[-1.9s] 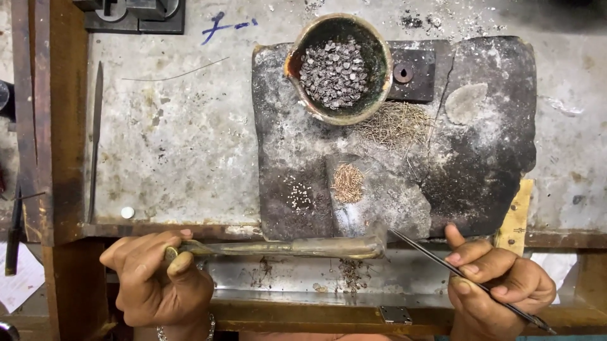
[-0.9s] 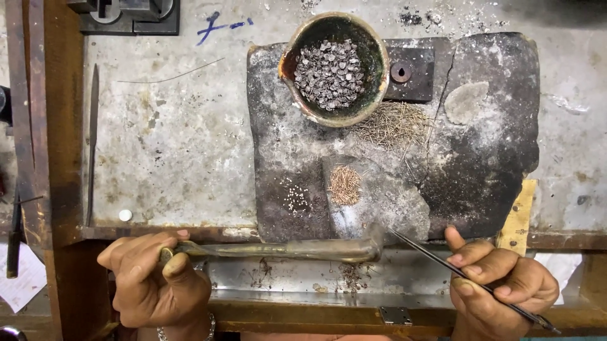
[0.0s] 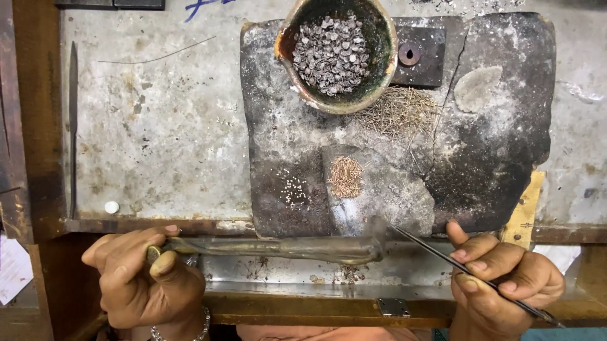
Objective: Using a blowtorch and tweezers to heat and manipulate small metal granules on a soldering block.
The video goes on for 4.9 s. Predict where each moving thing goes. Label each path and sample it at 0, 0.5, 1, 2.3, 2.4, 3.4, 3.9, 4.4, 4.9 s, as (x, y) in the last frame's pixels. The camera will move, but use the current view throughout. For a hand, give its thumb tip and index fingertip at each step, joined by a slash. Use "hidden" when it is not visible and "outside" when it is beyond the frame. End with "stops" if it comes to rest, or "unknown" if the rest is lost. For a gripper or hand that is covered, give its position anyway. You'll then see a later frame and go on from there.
brass blowtorch: (267, 246) (270, 247) (273, 242) (280, 244) (280, 243) (256, 241) (255, 239) (253, 239) (259, 236)
long steel tweezers: (476, 277) (477, 276) (477, 276) (480, 278) (480, 278) (471, 274) (471, 273) (462, 284) (472, 279)
left hand: (163, 258)/(157, 245) (164, 255)/(159, 245) (169, 250)/(166, 239) (169, 252)/(165, 238) (169, 251)/(164, 239) (143, 256)/(140, 245) (144, 254)/(142, 245) (147, 251)/(140, 243) (160, 247)/(147, 240)
right hand: (469, 288)/(505, 293) (470, 286)/(504, 290) (468, 287)/(502, 293) (470, 282)/(503, 291) (470, 283)/(504, 291) (470, 284)/(503, 291) (469, 285)/(503, 293) (466, 327)/(496, 320) (466, 299)/(504, 307)

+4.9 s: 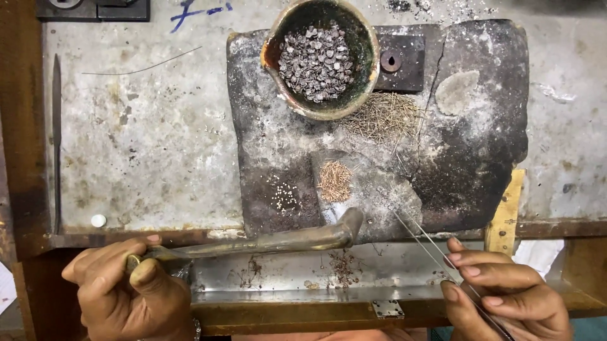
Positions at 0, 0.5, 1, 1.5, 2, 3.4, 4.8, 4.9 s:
brass blowtorch: (249, 245) (250, 243) (251, 244) (256, 245) (281, 247) (262, 244) (268, 251) (265, 248)
long steel tweezers: (457, 278) (450, 280) (455, 280) (456, 280) (450, 287) (501, 279) (484, 273) (486, 272)
left hand: (147, 261)/(134, 255) (147, 258)/(136, 255) (150, 261)/(137, 255) (156, 258)/(145, 254) (179, 257)/(171, 246) (158, 263)/(148, 255) (167, 265)/(156, 254) (163, 265)/(147, 253)
right hand: (452, 298)/(488, 304) (449, 291)/(476, 310) (455, 297)/(489, 313) (457, 295)/(488, 313) (455, 295)/(484, 318) (507, 277)/(520, 282) (469, 276)/(499, 279) (470, 273)/(500, 278)

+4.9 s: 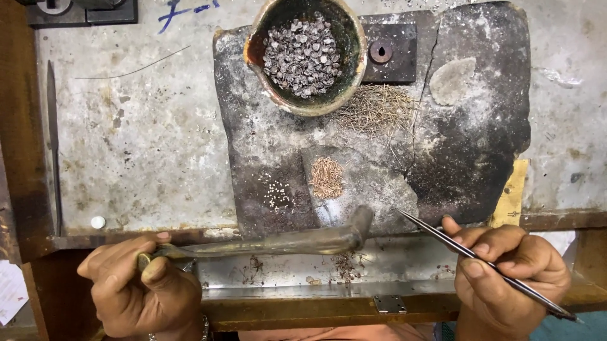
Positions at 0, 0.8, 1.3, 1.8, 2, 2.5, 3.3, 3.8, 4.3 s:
brass blowtorch: (260, 246) (255, 245) (256, 242) (271, 249) stops
long steel tweezers: (487, 265) (491, 254) (488, 248) (480, 267) (476, 268) (475, 267) (471, 268) stops
left hand: (156, 265)/(143, 254) (152, 263)/(138, 251) (152, 262)/(139, 256) (164, 263)/(159, 253) (169, 260)/(163, 251) stops
right hand: (471, 267)/(501, 272) (479, 251)/(510, 251) (476, 248)/(511, 246) (468, 269)/(506, 279) (462, 270)/(502, 280) (462, 270)/(499, 279) (459, 272)/(496, 280) stops

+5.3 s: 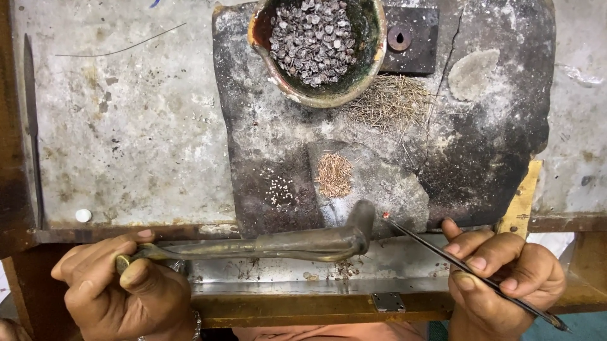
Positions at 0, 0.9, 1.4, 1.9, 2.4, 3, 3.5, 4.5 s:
brass blowtorch: (251, 247) (243, 241) (243, 236) (248, 232) (252, 237) (278, 246) (277, 258) (277, 260)
long steel tweezers: (476, 275) (492, 274) (482, 261) (500, 274) (493, 254) (500, 255) (498, 255) (492, 253)
left hand: (138, 268)/(126, 249) (129, 261)/(123, 245) (130, 259)/(123, 245) (141, 258)/(134, 250) (137, 257)/(134, 247) (165, 257)/(159, 244) (153, 264)/(149, 249) (154, 265)/(151, 248)
right hand: (467, 279)/(507, 287) (482, 289)/(531, 296) (455, 252)/(505, 278) (475, 276)/(517, 286) (477, 250)/(515, 258) (487, 250)/(519, 259) stops

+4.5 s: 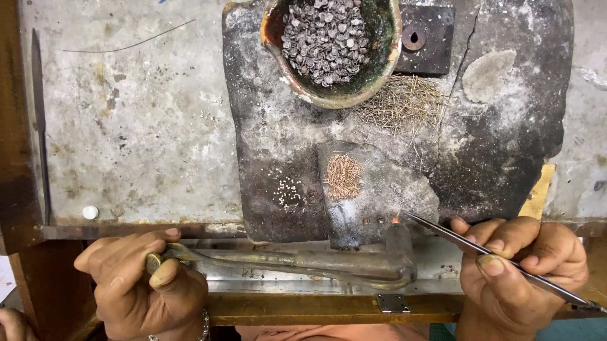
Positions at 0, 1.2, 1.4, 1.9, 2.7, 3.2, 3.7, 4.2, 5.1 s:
brass blowtorch: (283, 263) (248, 248) (240, 243) (235, 240) (231, 239) (235, 240) (231, 234) (235, 228) (251, 241)
long steel tweezers: (501, 260) (443, 318) (439, 321) (557, 297) (557, 294) outside (566, 221) (524, 267) (526, 259)
left hand: (161, 267)/(156, 249) (127, 266)/(122, 254) (119, 270)/(114, 256) (109, 277)/(110, 259) (104, 278)/(99, 265) (107, 284)/(105, 269) (106, 278)/(104, 265) (116, 276)/(108, 258) (133, 266)/(127, 254)
right hand: (491, 260)/(525, 267) (429, 322)/(458, 320) (423, 329)/(451, 331) (532, 296)/(599, 299) (509, 271)/(577, 298) (399, 325)/(425, 332) (556, 219)/(595, 211) (492, 272)/(519, 267) (506, 259)/(565, 260)

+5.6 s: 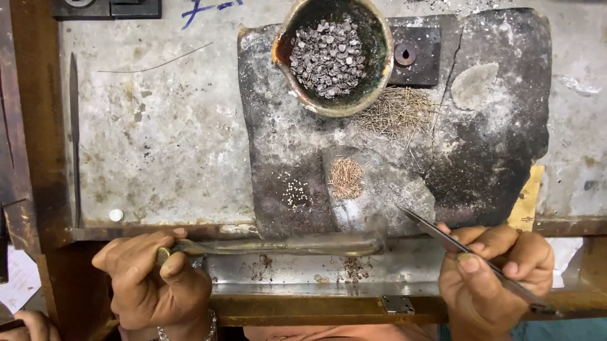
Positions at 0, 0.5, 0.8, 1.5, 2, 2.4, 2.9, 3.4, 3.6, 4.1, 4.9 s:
brass blowtorch: (272, 246) (275, 249) (273, 255) (274, 256) (275, 256) (275, 255) (256, 254) (240, 248) (244, 245) (239, 241) (248, 238)
long steel tweezers: (477, 260) (465, 264) (465, 264) (465, 264) (465, 263) (465, 263) (464, 262) (466, 316) (412, 315) (540, 269) (478, 299)
left hand: (172, 257)/(168, 246) (172, 263)/(166, 251) (169, 263)/(162, 252) (167, 266)/(158, 254) (168, 267)/(158, 256) (169, 266)/(160, 254) (144, 262)/(140, 254) (131, 267)/(127, 257) (135, 270)/(130, 260) (128, 272)/(125, 264) (143, 265)/(138, 258)
right hand: (466, 260)/(505, 271) (457, 266)/(494, 275) (455, 266)/(494, 274) (455, 268)/(497, 274) (455, 266)/(497, 273) (456, 265)/(495, 272) (455, 265)/(495, 271) (462, 327)/(500, 321) (385, 308)/(411, 319) (504, 245)/(557, 276) (487, 329)/(540, 339)

